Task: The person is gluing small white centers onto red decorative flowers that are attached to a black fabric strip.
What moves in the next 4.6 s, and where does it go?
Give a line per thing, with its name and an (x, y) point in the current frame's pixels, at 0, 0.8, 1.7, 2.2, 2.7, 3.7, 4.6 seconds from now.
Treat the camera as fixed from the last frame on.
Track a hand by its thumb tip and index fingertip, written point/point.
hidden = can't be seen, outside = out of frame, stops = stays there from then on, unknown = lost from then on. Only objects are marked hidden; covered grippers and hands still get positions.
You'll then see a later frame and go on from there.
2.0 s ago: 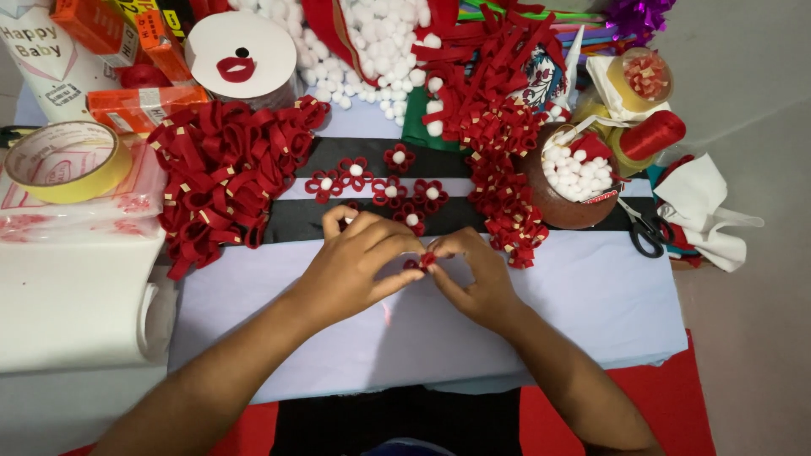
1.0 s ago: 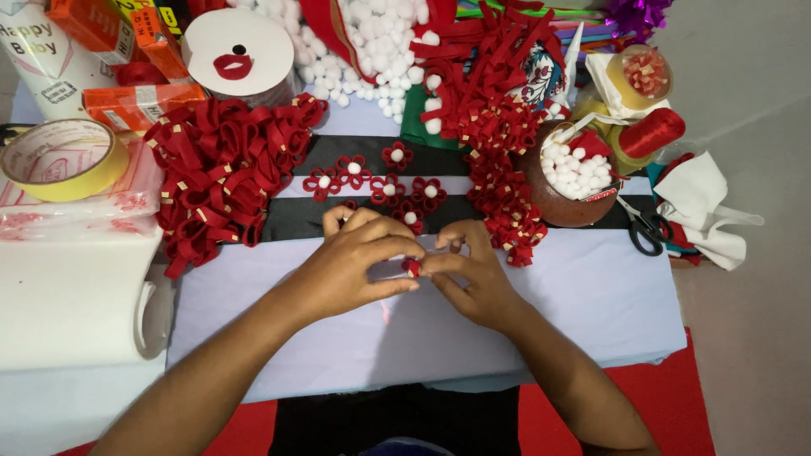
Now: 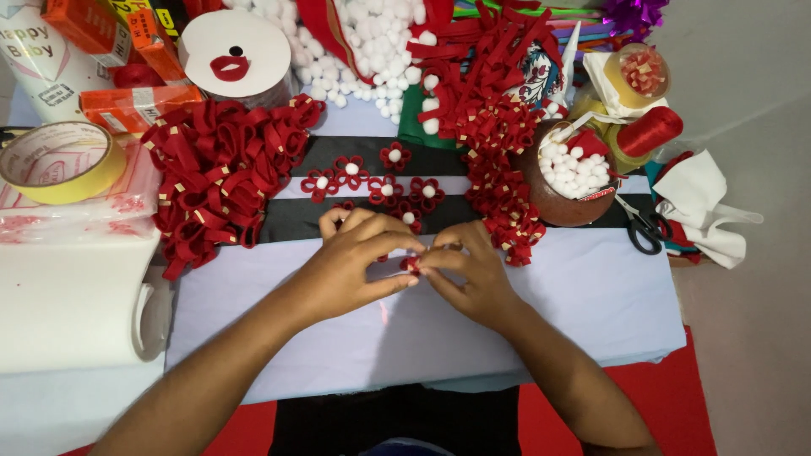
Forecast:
left hand: (416, 283)/(419, 250) (382, 258)/(395, 260) (383, 260)/(395, 261) (388, 245)/(400, 241) (388, 243)/(397, 243) (391, 243)/(394, 244) (414, 260)/(415, 236)
right hand: (423, 267)/(416, 261) (427, 253)/(423, 252) (435, 252)/(422, 254) (523, 198)/(518, 194) (488, 218)/(488, 196) (473, 212)/(478, 216) (422, 262)/(422, 259)

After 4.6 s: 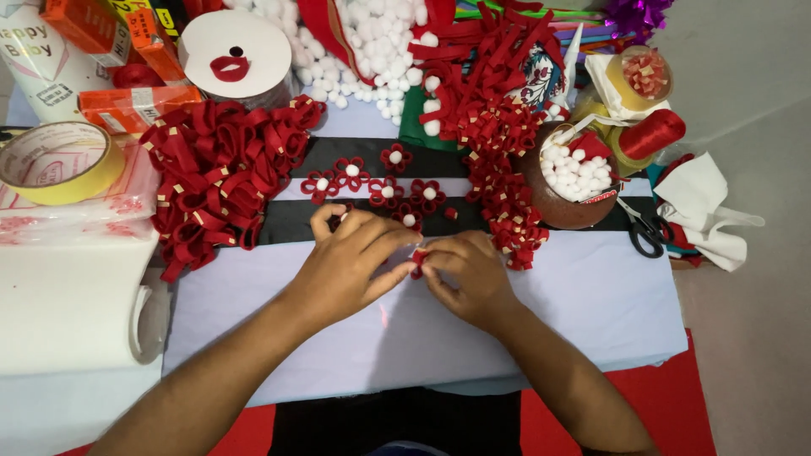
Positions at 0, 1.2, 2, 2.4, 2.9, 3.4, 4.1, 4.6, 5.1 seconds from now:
small red felt petal loop: (450, 213) (450, 213) (450, 213) (450, 213) (458, 216) (448, 228) (449, 228) (425, 258) hidden
left hand: (414, 264)/(414, 239) (419, 278)/(421, 254) (409, 253)/(406, 238) (407, 255)/(407, 237) (408, 254)/(405, 236) (411, 259)/(417, 242) (404, 249)/(405, 236) (416, 266)/(419, 240) (417, 268)/(415, 257)
right hand: (421, 265)/(422, 262) (433, 261)/(428, 259) (458, 222)/(463, 213) (455, 222)/(465, 215) (460, 216)/(471, 217) (422, 270)/(426, 257) (447, 229)/(469, 224) (427, 264)/(422, 255) (436, 253)/(426, 244)

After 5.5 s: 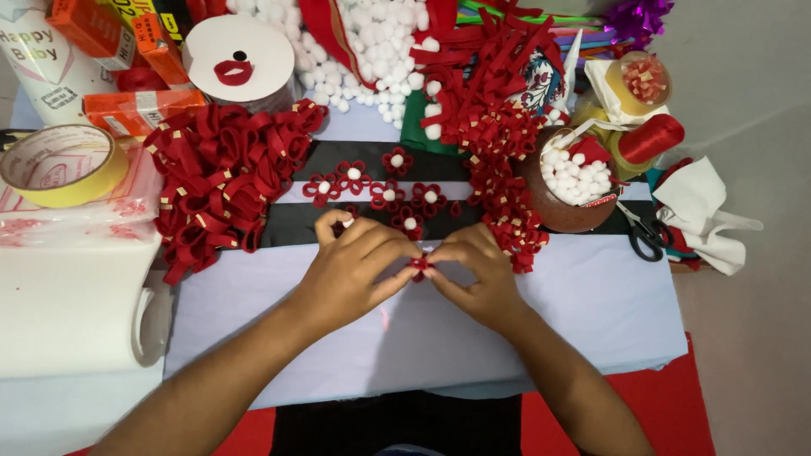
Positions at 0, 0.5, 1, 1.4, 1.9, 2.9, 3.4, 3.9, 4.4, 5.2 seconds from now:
left hand: (417, 268)/(417, 252) (416, 268)/(415, 255) (420, 266)/(414, 259) (416, 262)/(405, 258) (416, 264)/(412, 253) (409, 261)/(407, 261) (407, 259)/(407, 259) (402, 252)/(399, 254) (403, 252)/(407, 254) (404, 259)/(409, 257)
right hand: (424, 270)/(424, 257) (423, 269)/(422, 258) (429, 265)/(431, 262) (431, 265)/(434, 263) (429, 264)/(431, 263) (423, 266)/(434, 272) (419, 268)/(418, 251) (431, 252)/(434, 236) (436, 248)/(433, 243) (439, 246)/(435, 244)

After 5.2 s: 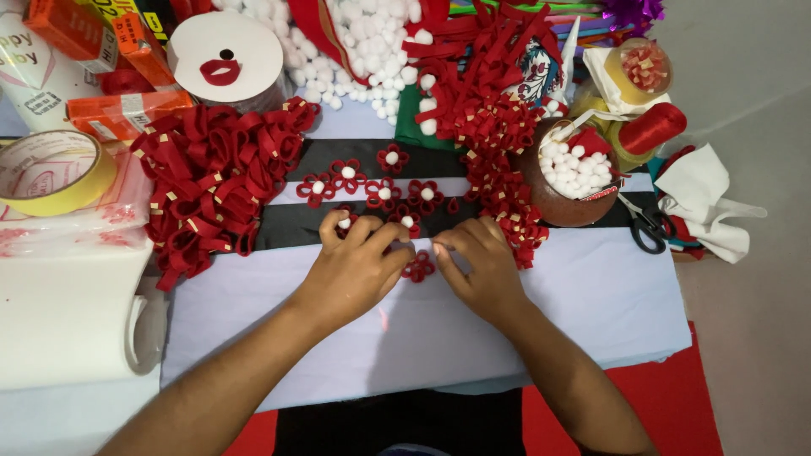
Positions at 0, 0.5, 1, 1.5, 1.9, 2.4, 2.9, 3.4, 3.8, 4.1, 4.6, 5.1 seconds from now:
left hand: (400, 258)/(405, 256) (398, 271)/(391, 259) (405, 268)/(394, 265) (404, 273)/(394, 262) (402, 272)/(393, 261) (332, 192)/(342, 183) (362, 250)/(356, 242) (363, 256)/(362, 245) (370, 257)/(364, 242) (349, 208)/(346, 184) (313, 214)/(320, 204) (294, 298)/(295, 292)
right hand: (435, 245)/(431, 242) (438, 243)/(456, 268) (429, 252)/(451, 278) (431, 247)/(444, 264) (430, 248)/(440, 264) (478, 219)/(467, 223) (446, 239)/(440, 238) (393, 288)/(384, 262) (405, 274)/(401, 249) (469, 239)/(464, 231) (538, 209)/(534, 213) (508, 171)/(498, 168)

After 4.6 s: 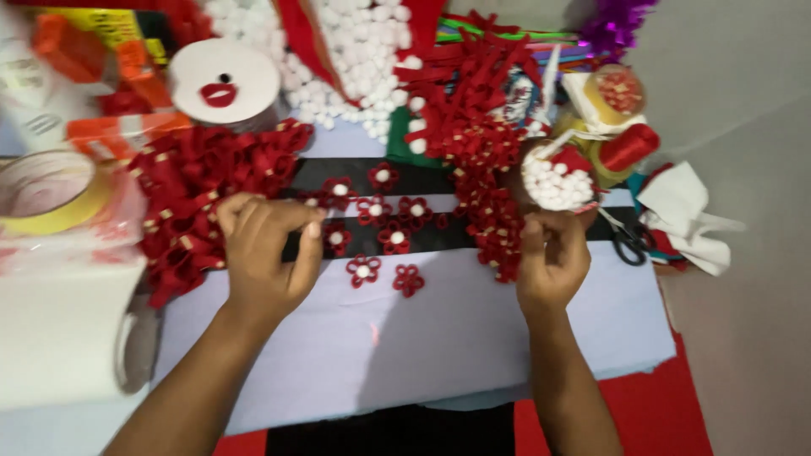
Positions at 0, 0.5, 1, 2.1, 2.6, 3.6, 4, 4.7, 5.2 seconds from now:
small white pom-pom: hidden hidden (473, 178) (417, 281) stops
left hand: (319, 223)/(326, 213) (298, 305)/(299, 298) (295, 305)/(299, 299) (381, 252)/(374, 254) stops
right hand: (536, 220)/(531, 224) (506, 184)/(496, 181) (469, 186)/(468, 170) (418, 286)/(415, 276) (420, 285)/(413, 267) (418, 288)/(417, 283) (417, 287)/(418, 278) (537, 206)/(536, 202) (453, 235)/(456, 231)

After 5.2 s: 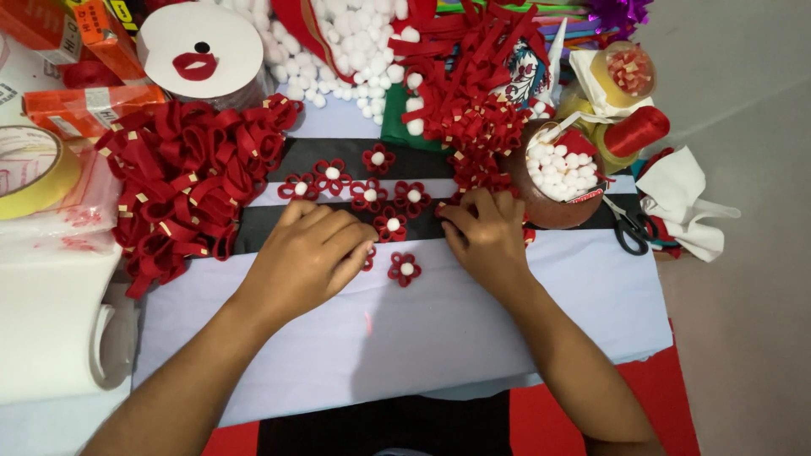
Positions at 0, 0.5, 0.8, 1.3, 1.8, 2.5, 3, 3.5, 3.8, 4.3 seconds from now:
small red felt petal loop: (441, 209) (433, 238) (435, 239) (432, 241) (425, 237) (425, 240) (424, 241) (422, 242) hidden hidden
left hand: (372, 243)/(367, 243) (371, 243)/(369, 245) (369, 240)/(366, 240) (422, 244)/(412, 239) (418, 231)/(414, 228) (400, 242)/(412, 236) stops
right hand: (447, 219)/(449, 215) (430, 244)/(434, 236) (452, 223)/(447, 222) (432, 247)/(436, 244) (429, 243)/(427, 240) (432, 238)/(429, 236) (426, 247)/(424, 241) stops

